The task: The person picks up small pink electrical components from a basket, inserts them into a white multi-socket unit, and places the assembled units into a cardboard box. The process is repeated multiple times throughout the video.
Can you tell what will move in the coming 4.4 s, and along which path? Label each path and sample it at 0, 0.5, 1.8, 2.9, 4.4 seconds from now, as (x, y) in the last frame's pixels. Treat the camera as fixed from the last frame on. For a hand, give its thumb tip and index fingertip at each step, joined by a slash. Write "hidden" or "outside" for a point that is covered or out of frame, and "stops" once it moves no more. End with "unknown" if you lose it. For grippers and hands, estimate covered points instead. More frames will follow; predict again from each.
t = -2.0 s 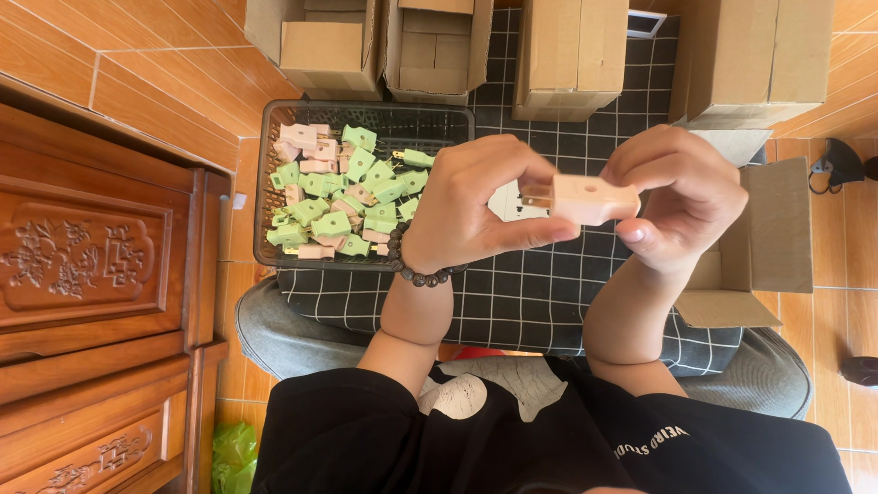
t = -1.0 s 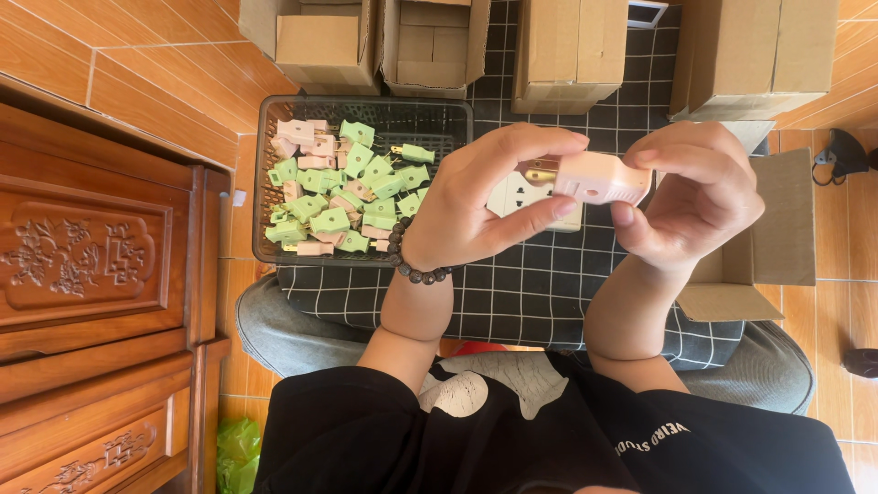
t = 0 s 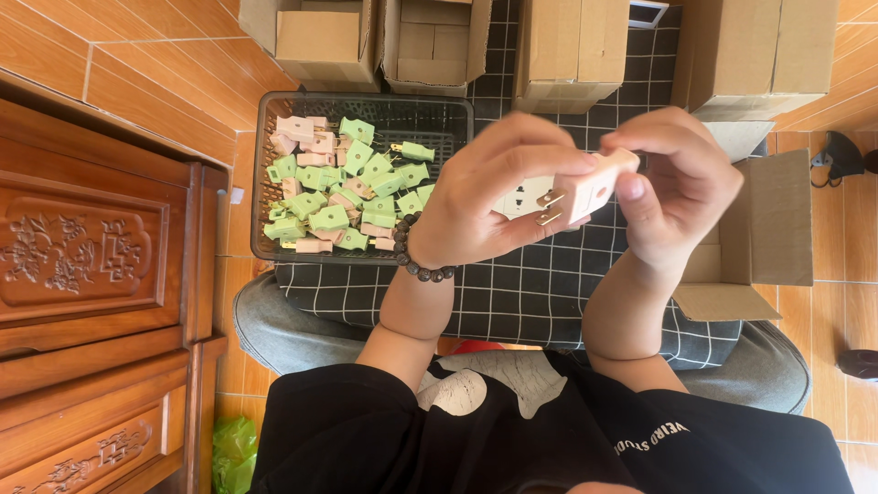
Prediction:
pink two-pin plug: (590, 188) (575, 189) (584, 187) (558, 184) (542, 177)
left hand: (587, 203)/(593, 163) (580, 208)/(584, 154) (589, 205)/(585, 155) (542, 180)/(548, 176) (535, 175)/(544, 181)
right hand: (629, 179)/(615, 143) (590, 238)/(624, 160) (593, 204)/(616, 149) (527, 226)/(564, 162) (522, 219)/(552, 170)

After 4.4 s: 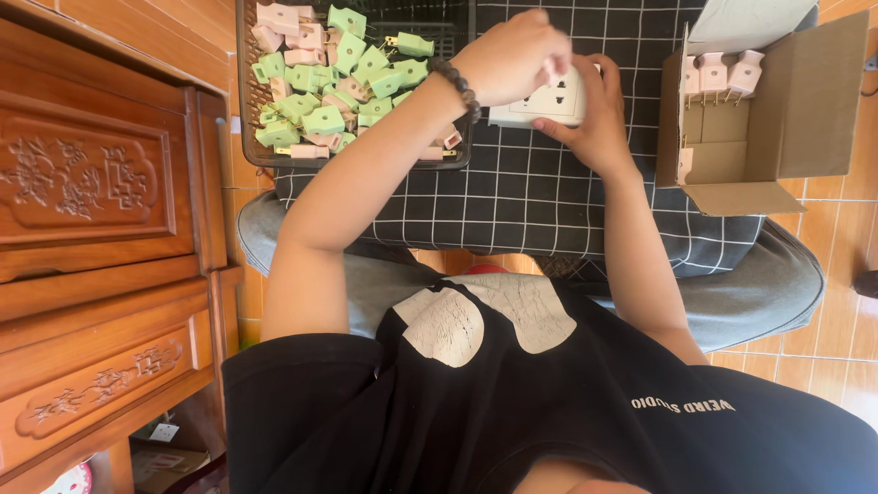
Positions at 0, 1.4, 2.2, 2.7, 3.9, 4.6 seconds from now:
pink two-pin plug: (554, 70) (556, 88) (752, 131) (717, 157) (705, 170) hidden
pink two-pin plug: (412, 134) (412, 134) (412, 134) (412, 134) hidden (403, 116)
left hand: (547, 69)/(557, 76) (558, 105)/(552, 76) (595, 219)/(617, 176) (565, 207)/(580, 186) (477, 147)/(485, 139) (412, 126)/(411, 130)
right hand: (531, 122)/(566, 63) (532, 122)/(575, 60) (747, 136)/(781, 107) (721, 154)/(717, 142) (711, 109)/(724, 91) (607, 169)/(601, 169)

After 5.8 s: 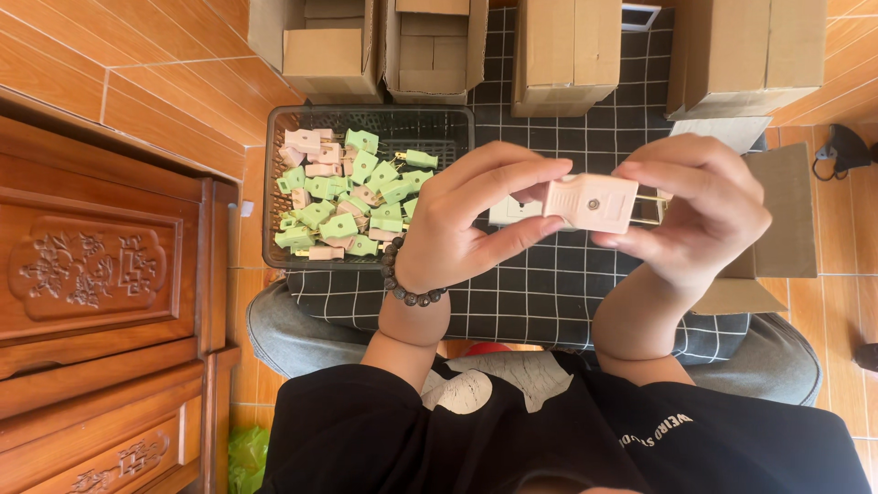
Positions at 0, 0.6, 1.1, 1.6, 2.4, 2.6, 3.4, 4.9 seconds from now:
pink two-pin plug: (593, 203) (591, 185) (590, 201) (600, 200) (576, 197) (583, 190) (591, 179) (567, 196)
left hand: (554, 214)/(561, 164) (563, 191)/(566, 145) (576, 217)/(587, 163) (589, 219)/(588, 159) (564, 230)/(557, 171) (579, 228)/(570, 156) (549, 180)/(572, 168) (580, 229)/(568, 154)
right hand: (597, 230)/(629, 171) (597, 225)/(628, 165) (603, 230)/(623, 165) (590, 196)/(590, 151) (612, 227)/(611, 189) (611, 223)/(623, 175) (603, 200)/(616, 172) (587, 222)/(599, 164)

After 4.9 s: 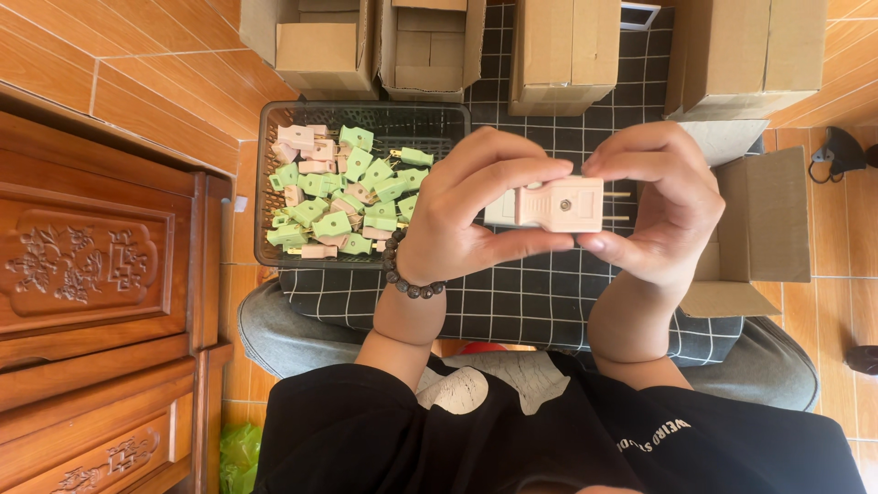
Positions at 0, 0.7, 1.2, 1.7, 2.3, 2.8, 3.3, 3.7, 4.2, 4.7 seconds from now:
pink two-pin plug: (562, 204) (562, 203) (569, 197) (570, 203) (551, 215) (563, 172) (549, 190) (553, 182) (560, 170) (515, 187)
left hand: (575, 236)/(564, 160) (566, 216)/(566, 171) (561, 211)/(570, 159) (576, 235)/(569, 169) (579, 256)/(564, 179) (588, 194)/(578, 144) (548, 195)/(542, 172) (565, 174)/(555, 177) (553, 190)/(557, 165) (516, 192)/(530, 172)
right hand: (583, 229)/(596, 169) (585, 226)/(599, 168) (589, 211)/(594, 150) (605, 223)/(608, 180) (553, 204)/(551, 186) (530, 221)/(549, 170) (534, 219)/(559, 162) (533, 223)/(562, 168) (534, 223)/(563, 168) (532, 223)/(556, 172)

